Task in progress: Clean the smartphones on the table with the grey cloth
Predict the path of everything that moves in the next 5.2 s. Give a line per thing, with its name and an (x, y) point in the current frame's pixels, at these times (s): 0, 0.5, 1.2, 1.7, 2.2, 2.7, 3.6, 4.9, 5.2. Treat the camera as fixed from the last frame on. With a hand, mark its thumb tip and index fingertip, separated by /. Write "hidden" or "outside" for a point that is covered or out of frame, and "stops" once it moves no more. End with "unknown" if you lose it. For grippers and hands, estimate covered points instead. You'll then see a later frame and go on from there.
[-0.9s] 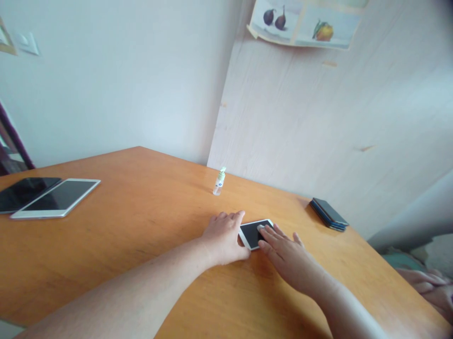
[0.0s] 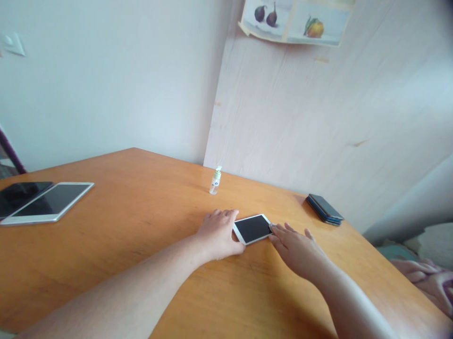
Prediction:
white smartphone: (253, 229) (251, 228) (250, 226) (250, 220) (249, 210) (250, 210) (254, 205) (241, 231) (242, 231)
small grey cloth: (273, 229) (268, 222) (278, 224) (279, 231) (274, 226) (278, 224) (282, 225) (263, 239) (263, 242)
left hand: (242, 246)/(240, 217) (241, 246)/(240, 218) (232, 239)/(235, 216) (244, 225)/(233, 209) (233, 204)/(233, 212) (232, 203)/(235, 209) (233, 201)/(244, 217) (248, 207)/(241, 214) (251, 209)/(245, 212)
right hand: (272, 237)/(269, 227) (267, 232)/(265, 221) (281, 219)/(276, 222) (276, 224)/(278, 229) (274, 215)/(266, 210) (280, 210)/(271, 214) (284, 208)/(278, 218) (263, 218)/(259, 232) (265, 221)/(259, 233)

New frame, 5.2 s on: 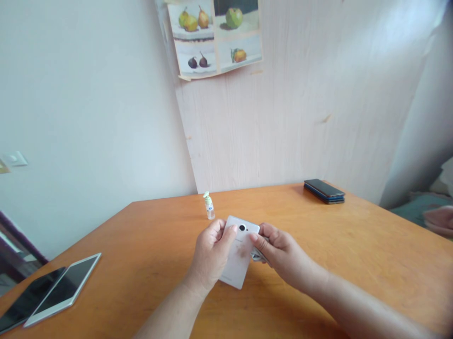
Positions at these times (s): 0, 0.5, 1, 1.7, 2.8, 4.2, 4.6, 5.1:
white smartphone: (236, 252) (238, 253) (239, 253) (243, 242) (245, 243) (244, 246) stops
left hand: (238, 227)/(237, 231) (236, 229)/(236, 238) (236, 231)/(234, 240) (244, 233)/(242, 235) (241, 236)/(243, 234) (239, 232)/(240, 233) (238, 232)/(241, 234) (232, 226)/(237, 233)
right hand: (252, 235)/(255, 246) (253, 238)/(250, 242) (253, 239)/(252, 246) (253, 234)/(250, 237) (255, 234)/(250, 236) (258, 231)/(253, 241) (258, 231)/(252, 235) (252, 232)/(247, 235)

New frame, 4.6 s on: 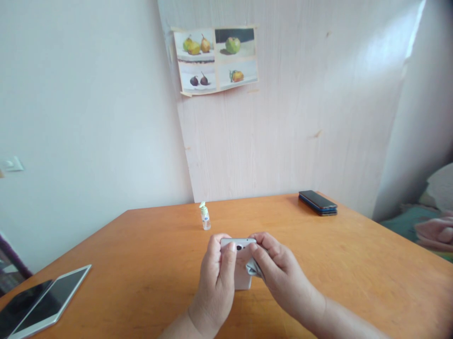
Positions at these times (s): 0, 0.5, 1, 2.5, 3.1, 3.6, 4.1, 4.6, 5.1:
white smartphone: (239, 261) (236, 262) (245, 249) (249, 234) (252, 232) (243, 228) (240, 236) (237, 244) (236, 252)
small grey cloth: (253, 268) (252, 268) (268, 248) (261, 258) (264, 253) (271, 245) (264, 257) (250, 276) (250, 281)
left hand: (232, 245)/(235, 246) (226, 238)/(232, 245) (227, 236)/(239, 236) (235, 256)/(241, 247) (231, 253)/(237, 241) (220, 243)/(229, 232) (235, 252)/(228, 224) (237, 258)/(229, 227) (242, 266)/(231, 230)
right hand: (252, 244)/(246, 248) (246, 245)/(241, 247) (260, 232)/(264, 243) (252, 238)/(250, 248) (257, 231)/(254, 237) (264, 228)/(272, 241) (255, 237)/(254, 242) (245, 256)/(235, 243) (238, 278)/(230, 246)

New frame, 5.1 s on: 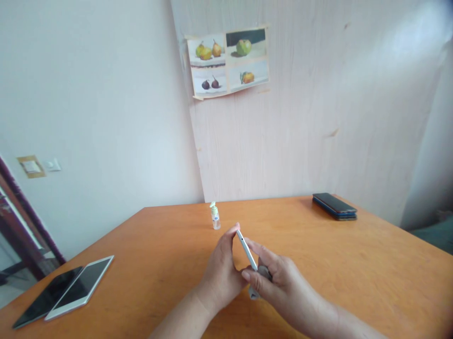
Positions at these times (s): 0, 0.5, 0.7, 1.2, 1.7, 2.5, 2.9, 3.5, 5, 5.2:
white smartphone: (246, 252) (238, 244) (237, 241) (239, 243) (233, 234) (254, 232) (253, 232) (249, 233) (257, 247) (259, 250)
small grey cloth: (259, 282) (260, 279) (265, 266) (268, 265) (271, 264) (282, 243) (281, 244) (275, 251) (279, 233) (279, 237)
left hand: (251, 267)/(240, 230) (251, 261)/(236, 230) (250, 258)/(236, 229) (242, 253)/(232, 227) (236, 245)/(221, 220) (238, 244)/(241, 226) (237, 242)/(240, 226) (228, 233)/(231, 236) (246, 250)/(248, 248) (249, 252)/(251, 253)
right hand: (247, 277)/(239, 245) (248, 272)/(241, 251) (252, 255)/(253, 236) (260, 262)/(252, 241) (263, 247)/(259, 239) (274, 229)/(281, 238) (275, 229)/(279, 238) (270, 229)/(267, 238) (279, 226)/(278, 227) (277, 232)/(275, 232)

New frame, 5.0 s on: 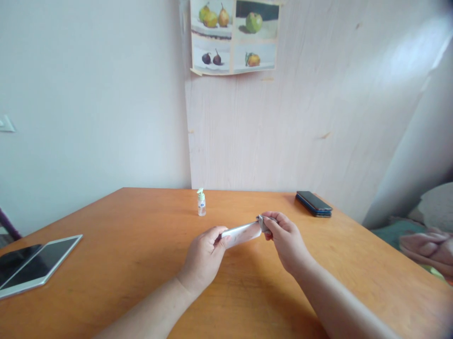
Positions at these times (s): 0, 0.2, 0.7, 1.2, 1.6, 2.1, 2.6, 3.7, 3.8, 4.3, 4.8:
white smartphone: (241, 235) (242, 238) (242, 241) (244, 239) (244, 241) (243, 244) (254, 237) (257, 240) (249, 247) (260, 237) (262, 234)
small grey cloth: (263, 223) (262, 228) (261, 230) (269, 228) (256, 235) (249, 243) (238, 257) (244, 252) (254, 242) (246, 249) (247, 246)
left hand: (230, 238)/(232, 236) (232, 240)/(235, 241) (233, 246)/(235, 246) (235, 250)/(229, 260) (236, 250)/(230, 260) (236, 251)/(232, 259) (237, 255)/(238, 263) stops
right hand: (265, 217)/(263, 218) (261, 223)/(259, 223) (257, 225)/(257, 225) (265, 221)/(266, 223) (253, 230)/(253, 228) (248, 236)/(246, 237) (233, 250)/(232, 252) (236, 247)/(236, 254) (248, 236)/(249, 246) (239, 244)/(238, 253) (243, 240)/(242, 248)

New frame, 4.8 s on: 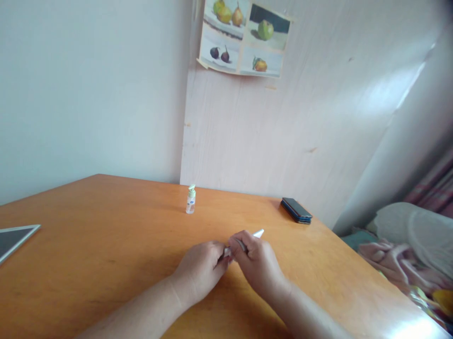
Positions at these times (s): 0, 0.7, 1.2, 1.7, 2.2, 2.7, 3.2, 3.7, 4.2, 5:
white smartphone: (252, 236) (237, 246) (237, 246) (234, 237) (228, 232) (232, 236) (232, 236) (231, 240) (231, 240) (235, 237)
small grey cloth: (237, 247) (245, 242) (253, 235) (257, 230) (252, 230) (256, 234) (259, 225) (241, 231) (234, 234) (221, 247)
left hand: (229, 254)/(223, 266) (231, 253)/(221, 265) (229, 255)/(220, 265) (227, 242)/(229, 241) (221, 234)/(218, 230) (221, 247)/(229, 233) (229, 244)/(230, 246) (225, 250)/(221, 257) stops
right hand: (234, 241)/(232, 249) (239, 237)/(238, 245) (249, 228)/(249, 237) (256, 220)/(259, 232) (252, 224)/(251, 231) (254, 224)/(255, 234) (255, 223)/(255, 225) (244, 234)/(238, 229) (240, 239)/(231, 230) (232, 250)/(220, 239)

